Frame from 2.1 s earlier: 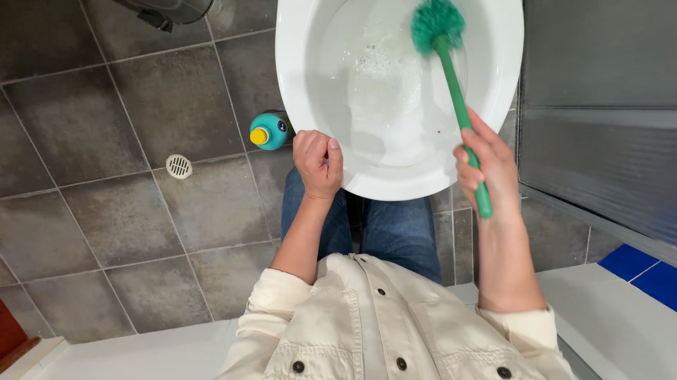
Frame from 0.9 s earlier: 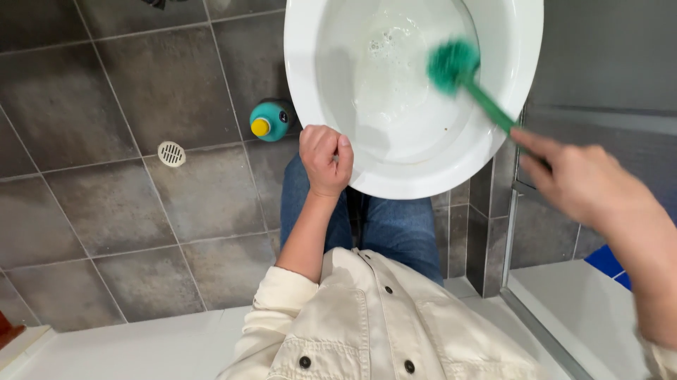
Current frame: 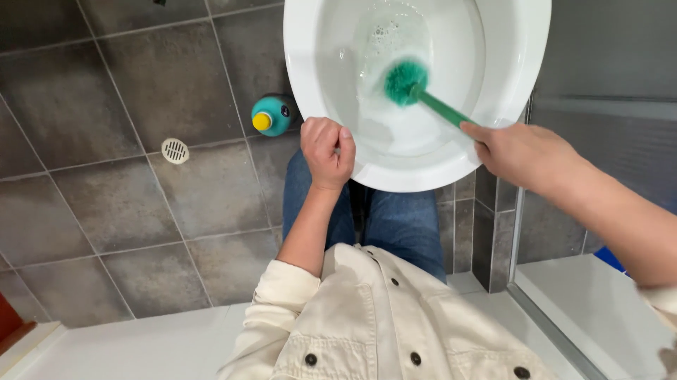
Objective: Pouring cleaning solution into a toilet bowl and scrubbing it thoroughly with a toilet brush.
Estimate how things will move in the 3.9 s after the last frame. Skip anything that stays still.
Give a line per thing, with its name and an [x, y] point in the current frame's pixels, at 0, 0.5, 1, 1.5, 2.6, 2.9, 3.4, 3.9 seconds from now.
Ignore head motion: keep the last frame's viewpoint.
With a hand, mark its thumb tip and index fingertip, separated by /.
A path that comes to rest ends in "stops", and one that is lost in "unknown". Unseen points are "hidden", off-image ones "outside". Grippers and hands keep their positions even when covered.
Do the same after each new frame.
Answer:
green toilet brush: [450, 113] [488, 103] [493, 114] [502, 54] [392, 112] [388, 153] [403, 102] [406, 107]
right hand: [487, 146]/[465, 127] [528, 112]/[514, 103] [538, 125]/[520, 117] [543, 86]/[534, 69] [407, 146]/[401, 126] [406, 185]/[396, 166] [411, 133]/[407, 116] [420, 135]/[413, 117]

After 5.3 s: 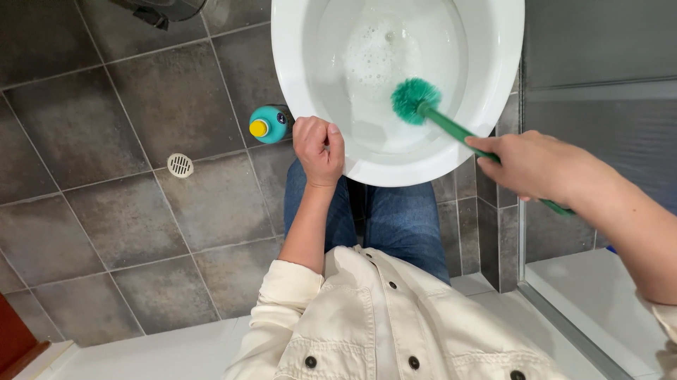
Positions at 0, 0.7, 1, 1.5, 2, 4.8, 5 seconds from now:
green toilet brush: [467, 138] [471, 46] [471, 111] [498, 78] [512, 49] [520, 32] [494, 118]
right hand: [486, 160]/[467, 148] [508, 74]/[488, 58] [504, 117]/[485, 115] [532, 86]/[513, 92] [561, 60]/[551, 51] [590, 33]/[556, 23] [546, 112]/[530, 121]

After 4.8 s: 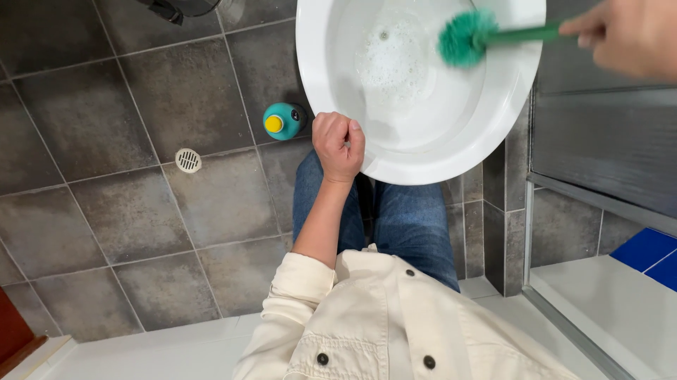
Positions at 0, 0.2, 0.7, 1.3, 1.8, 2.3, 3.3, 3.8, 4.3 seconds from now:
green toilet brush: [531, 34] [505, 117] [419, 25] [457, 123] [433, 113] [405, 103] [494, 132] [454, 125] [455, 116]
right hand: [600, 36]/[567, 26] [559, 111]/[541, 120] [468, 37]/[439, 27] [499, 136]/[449, 117] [481, 128]/[444, 113] [429, 143]/[418, 123] [546, 124]/[511, 134] [501, 166]/[488, 145] [488, 181]/[480, 159]

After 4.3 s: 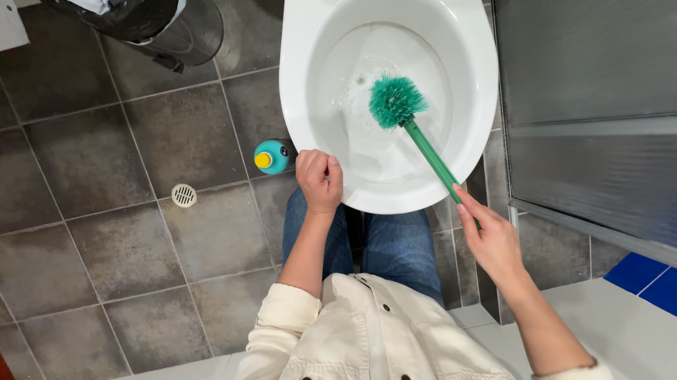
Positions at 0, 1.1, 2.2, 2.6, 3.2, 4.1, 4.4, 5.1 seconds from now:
green toilet brush: [427, 151] [452, 95] [426, 138] [424, 149] [458, 137] [545, 139] [492, 175] [500, 139]
right hand: [462, 210]/[453, 189] [500, 127]/[487, 107] [457, 188]/[449, 174] [448, 194]/[439, 179] [475, 191]/[467, 174] [525, 197]/[526, 177] [486, 209]/[483, 196] [502, 135]/[483, 141]

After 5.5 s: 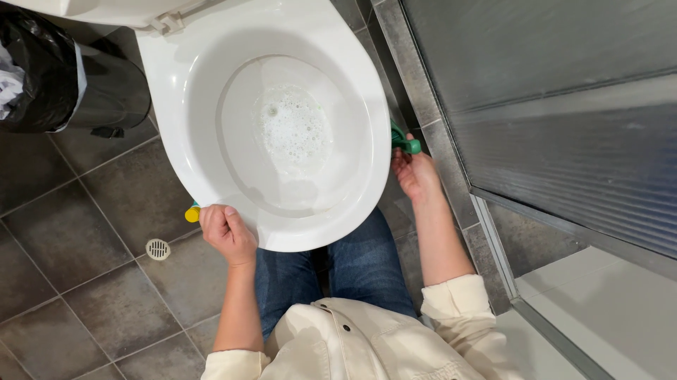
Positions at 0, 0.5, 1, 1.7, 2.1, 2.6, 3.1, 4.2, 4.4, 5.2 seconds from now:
teal cleaner bottle with yellow cap: [196, 210] [196, 210] [196, 210] [197, 206] [134, 258] outside hidden hidden hidden hidden
left hand: [227, 207]/[235, 226] [225, 208]/[235, 227] [175, 243]/[193, 258] [189, 230]/[183, 218] [144, 277]/[116, 248] unknown
right hand: [408, 137]/[403, 144] [410, 159]/[397, 164] [317, 234]/[317, 245] [204, 222]/[205, 211] [120, 296]/[111, 280] outside unknown

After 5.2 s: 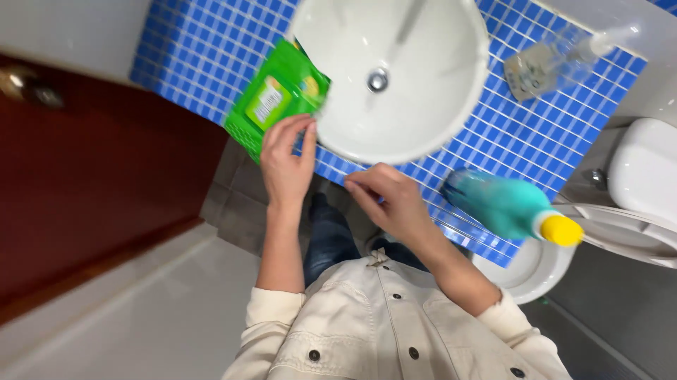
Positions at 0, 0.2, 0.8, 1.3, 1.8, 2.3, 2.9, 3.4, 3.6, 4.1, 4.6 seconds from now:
green pack of wet wipes: [277, 102] [288, 106] [292, 115] [294, 114] [292, 112] [289, 111] [290, 113] [293, 114] [291, 112] [285, 107] [288, 107]
white wet wipe: hidden hidden hidden [255, 92] [255, 92] [255, 92] [266, 88] [269, 85] [265, 83] [248, 75] outside
left hand: [315, 126]/[313, 121] [285, 124]/[252, 83] [270, 128]/[252, 99] [252, 112]/[258, 105] [256, 112]/[260, 107] [247, 106]/[257, 94] [263, 106]/[262, 102] [272, 104]/[268, 104] [264, 107]/[260, 108] [258, 95]/[256, 97] [20, 77]/[8, 67]
right hand: [347, 184]/[345, 179] [286, 140]/[282, 131] [271, 108]/[282, 104] [306, 128]/[316, 124] [294, 122]/[284, 104] [267, 118]/[266, 112] [290, 96]/[296, 102] [291, 92]/[296, 97] [289, 92]/[295, 97] [274, 105]/[271, 96] [260, 113]/[269, 90]

